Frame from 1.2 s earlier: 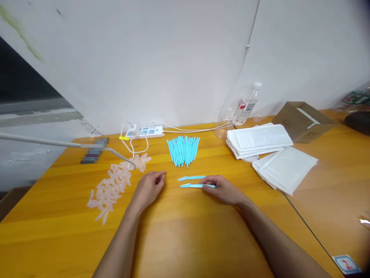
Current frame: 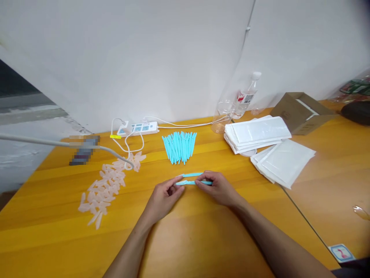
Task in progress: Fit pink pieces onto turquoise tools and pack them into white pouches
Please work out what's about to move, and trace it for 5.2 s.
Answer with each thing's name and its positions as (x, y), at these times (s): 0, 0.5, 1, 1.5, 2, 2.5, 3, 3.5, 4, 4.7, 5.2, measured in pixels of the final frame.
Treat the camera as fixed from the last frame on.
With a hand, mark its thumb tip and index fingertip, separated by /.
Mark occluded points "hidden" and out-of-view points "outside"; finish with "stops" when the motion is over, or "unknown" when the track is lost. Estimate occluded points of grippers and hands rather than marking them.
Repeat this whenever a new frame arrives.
turquoise tool: hidden hidden hidden (186, 141) (195, 176) (193, 175) (192, 186) stops
translucent pink cap: hidden hidden hidden hidden hidden (171, 177) (180, 188) (180, 188) (180, 188) hidden hidden
left hand: (182, 187)/(185, 182) (180, 185)/(183, 178) (165, 174)/(165, 169) (140, 167)/(142, 167) (149, 168)/(150, 164) (167, 177)/(166, 177) (179, 191)/(181, 188) (172, 182)/(172, 183) (141, 161)/(143, 160) (147, 166)/(146, 165) (158, 166)/(158, 162)
right hand: (197, 181)/(197, 185) (198, 181)/(196, 179) (185, 149)/(189, 149) (190, 148)/(189, 150) (201, 176)/(199, 178) (198, 176)/(197, 178) (199, 186)/(200, 188) (194, 165)/(196, 166) (185, 150)/(188, 153) (200, 175)/(200, 178) (201, 177)/(201, 182)

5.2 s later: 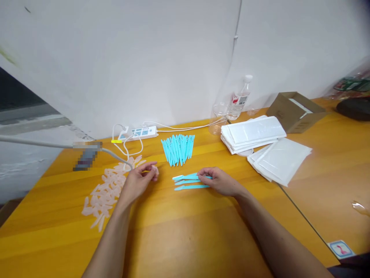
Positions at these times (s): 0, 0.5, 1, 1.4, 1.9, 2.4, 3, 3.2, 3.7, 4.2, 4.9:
turquoise tool: (191, 177) (190, 177) (190, 178) (190, 180) (191, 180) (192, 181) (190, 192) (191, 191) stops
translucent pink cap: (153, 164) (164, 186) (164, 181) (167, 182) (173, 183) (176, 184) (180, 192) (179, 192) hidden hidden hidden
left hand: (156, 168)/(157, 165) (164, 186)/(166, 180) (164, 182)/(165, 174) (163, 183)/(162, 182) (169, 188)/(169, 186) (170, 189)/(170, 187) (177, 196)/(180, 193) (178, 195)/(180, 191) (176, 189)/(177, 184) (138, 174)/(140, 172) (158, 175)/(161, 173)
right hand: (198, 178)/(199, 182) (198, 177)/(199, 182) (197, 178)/(198, 183) (197, 179)/(198, 184) (197, 180)/(200, 185) (198, 180)/(201, 186) (200, 193)/(199, 193) (200, 192)/(198, 192) (194, 171)/(196, 172) (183, 149)/(185, 152) (197, 175)/(199, 180)

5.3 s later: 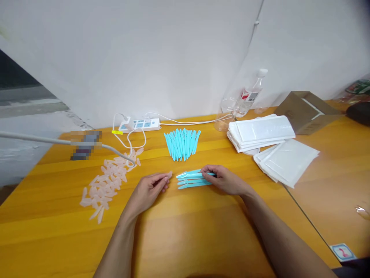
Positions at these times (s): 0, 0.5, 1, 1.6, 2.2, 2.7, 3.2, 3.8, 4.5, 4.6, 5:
turquoise tool: (195, 175) (195, 179) (197, 188) stops
turquoise tool: hidden hidden hidden hidden hidden (200, 150) (194, 171) (197, 190) (199, 193) stops
translucent pink cap: (170, 175) (180, 180) hidden hidden hidden hidden hidden hidden hidden hidden hidden
translucent pink cap: hidden hidden hidden hidden hidden hidden (172, 171) (181, 194) (183, 196) (183, 196) hidden
left hand: (168, 179)/(172, 175) (178, 184)/(182, 181) (184, 193)/(187, 188) (187, 195)/(189, 196) (158, 175)/(158, 174) unknown
right hand: (202, 174)/(203, 180) (202, 179)/(204, 185) (206, 185)/(206, 188) (209, 170)/(211, 173) (188, 144)/(191, 147) (206, 154)/(200, 151) (202, 174)/(195, 170) (202, 190)/(197, 189) (206, 155)/(207, 159) (196, 149)/(199, 152) (189, 146)/(191, 149)

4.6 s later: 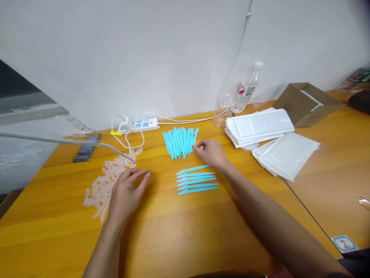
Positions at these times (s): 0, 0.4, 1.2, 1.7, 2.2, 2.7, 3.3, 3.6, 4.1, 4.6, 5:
turquoise tool: hidden hidden (196, 164) (192, 170) (193, 171) (199, 194) stops
translucent pink cap: hidden hidden (163, 166) (177, 171) (182, 173) (182, 197) (182, 197) hidden hidden hidden hidden
left hand: (149, 176)/(149, 172) (137, 158)/(139, 156) (161, 166)/(160, 164) (174, 174)/(174, 173) (179, 176)/(179, 174) (182, 199)/(182, 198) (165, 172)/(164, 170) (136, 157)/(139, 153) (152, 156)/(152, 151) (161, 175)/(163, 174) (161, 179)/(165, 178)
right hand: (194, 147)/(197, 150) (188, 144)/(190, 147) (201, 167)/(198, 162) (196, 172)/(194, 166) (196, 173)/(193, 168) (204, 179)/(203, 179) (191, 151)/(196, 153) (186, 144)/(188, 145) (204, 163)/(209, 170) (203, 167)/(209, 175) (205, 167)/(207, 174)

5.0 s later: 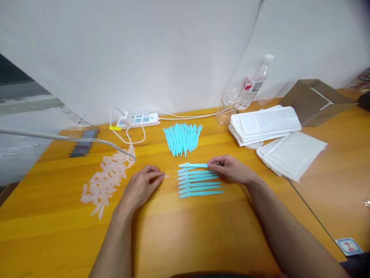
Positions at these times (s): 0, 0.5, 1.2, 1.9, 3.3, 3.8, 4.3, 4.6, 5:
turquoise tool: (197, 165) (195, 171) (205, 201) (202, 199) stops
turquoise tool: hidden hidden hidden hidden (199, 158) (197, 168) (192, 175) (204, 206) (205, 207)
translucent pink cap: (165, 176) (178, 173) hidden hidden hidden hidden hidden hidden hidden
translucent pink cap: hidden hidden hidden hidden (145, 159) (172, 166) (179, 176) (186, 209) (187, 207)
left hand: (161, 177)/(165, 175) (174, 175)/(176, 176) (190, 207)/(196, 197) (139, 158)/(142, 154) (146, 157)/(148, 157) (168, 167)/(169, 166) (182, 180)/(182, 175) (187, 215)/(194, 206) (179, 197)/(183, 185)
right hand: (208, 165)/(210, 172) (206, 170)/(207, 178) (213, 161)/(217, 168) (183, 146)/(187, 147) (211, 162)/(209, 166) (205, 169)/(205, 176) (205, 176)/(209, 184) (212, 159)/(213, 165) (213, 154)/(214, 159)

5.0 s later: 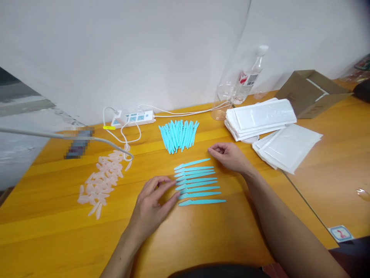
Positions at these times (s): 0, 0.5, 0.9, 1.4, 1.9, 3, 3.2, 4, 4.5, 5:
turquoise tool: (193, 163) (193, 163) (193, 163) (193, 163) (193, 163) (193, 163) (203, 161) hidden hidden hidden
turquoise tool: (194, 168) (194, 168) (194, 168) (194, 168) (194, 168) (194, 168) (194, 168) hidden hidden (168, 146)
white pouch: (293, 148) (293, 148) (293, 148) (293, 148) (293, 148) (241, 175) (228, 171) (193, 155) (200, 155) (196, 153)
left hand: (175, 194)/(179, 182) (180, 172)/(183, 170) (179, 185)/(182, 174) (180, 186)/(181, 174) (176, 178)/(178, 170) (209, 160)/(208, 159) (201, 159)/(203, 161) (195, 162)/(195, 152) (194, 165)/(194, 165) (167, 143)/(149, 131)
right hand: (208, 150)/(209, 155) (211, 143)/(212, 148) (211, 143)/(212, 148) (211, 143)/(212, 148) (278, 161)/(280, 154) (238, 186)/(231, 157) (230, 180)/(226, 154) (198, 169)/(194, 137) (204, 167)/(198, 138) (195, 164)/(194, 136)

